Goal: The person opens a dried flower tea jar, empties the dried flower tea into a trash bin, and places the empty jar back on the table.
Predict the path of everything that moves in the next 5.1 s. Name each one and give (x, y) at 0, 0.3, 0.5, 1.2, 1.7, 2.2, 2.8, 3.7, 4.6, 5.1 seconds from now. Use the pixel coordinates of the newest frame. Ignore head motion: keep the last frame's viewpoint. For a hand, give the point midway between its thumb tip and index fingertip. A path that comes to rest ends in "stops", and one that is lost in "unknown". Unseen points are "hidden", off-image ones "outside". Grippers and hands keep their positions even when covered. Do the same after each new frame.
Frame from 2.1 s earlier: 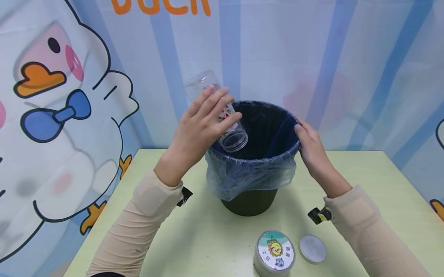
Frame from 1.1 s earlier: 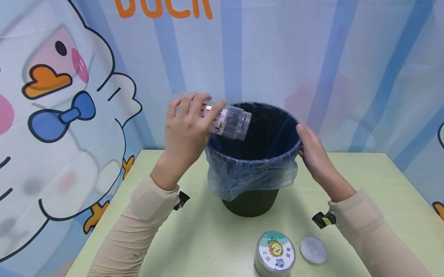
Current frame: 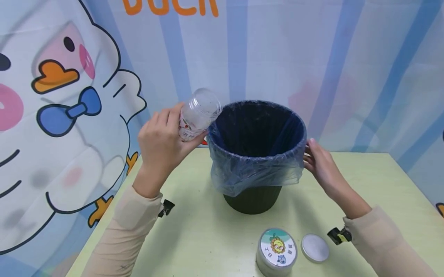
tall clear jar with floral label: (196, 117) (187, 125) (184, 132) (187, 173) (196, 198) (199, 216) stops
left hand: (196, 121) (190, 130) (188, 137) (193, 172) (201, 195) (205, 211) (207, 213) (206, 208) (189, 213) (231, 250)
right hand: (298, 138) (299, 144) (299, 150) (295, 177) (289, 194) (278, 212) (270, 222) (269, 223) (268, 226) (264, 231)

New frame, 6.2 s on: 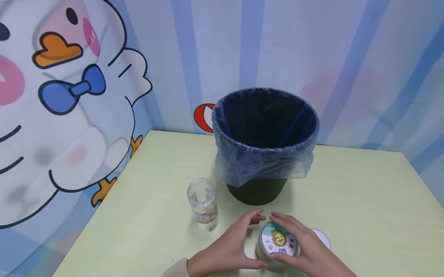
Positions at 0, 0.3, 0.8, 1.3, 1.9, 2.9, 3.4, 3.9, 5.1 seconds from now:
wide clear jar of dried flower tea: (275, 249) (274, 250) (274, 248) (275, 247) (270, 241) (263, 231) (259, 222) (260, 223) (260, 219)
round lid with cartoon sunflower sticker: (280, 240) (279, 240) (279, 240) (279, 239) (278, 236) (276, 228) (274, 219) (275, 220) (274, 216)
left hand: (262, 227) (265, 228) (272, 233) (274, 233) (271, 229) (267, 221) (264, 214) (264, 216) (263, 211)
right hand: (263, 227) (262, 230) (261, 230) (263, 229) (262, 227) (259, 220) (258, 213) stops

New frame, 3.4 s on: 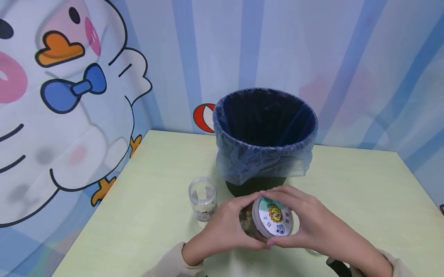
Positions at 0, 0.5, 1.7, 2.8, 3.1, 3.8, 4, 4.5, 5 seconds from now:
right hand: (259, 210) (257, 212) (258, 213) (259, 221) (255, 219) (255, 208) (255, 207) (259, 218) (258, 207)

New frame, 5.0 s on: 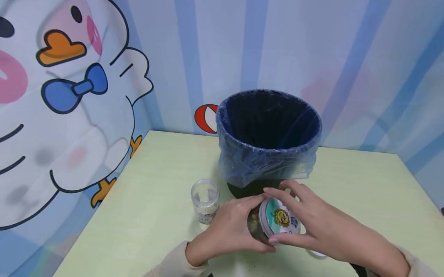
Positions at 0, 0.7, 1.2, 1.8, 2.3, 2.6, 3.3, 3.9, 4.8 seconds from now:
right hand: (262, 210) (263, 223) (264, 224) (265, 218) (262, 216) (259, 212) (270, 233) (267, 220) (276, 227)

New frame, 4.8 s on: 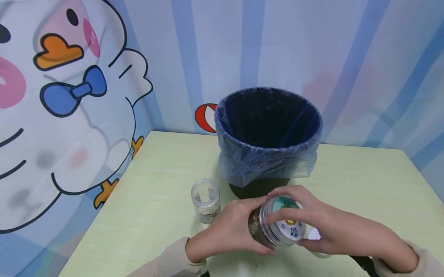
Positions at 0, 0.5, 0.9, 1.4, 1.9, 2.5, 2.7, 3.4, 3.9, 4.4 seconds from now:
round lid with cartoon sunflower sticker: (288, 219) (295, 217) (303, 218) (309, 218) (311, 224) (301, 237) (298, 240) (293, 249) stops
left hand: (272, 216) (271, 220) (267, 221) (264, 222) (262, 222) (263, 224) (263, 224) (265, 225) (266, 224) (266, 221)
right hand: (277, 227) (280, 220) (285, 218) (289, 217) (291, 220) (284, 234) (281, 237) (274, 246) stops

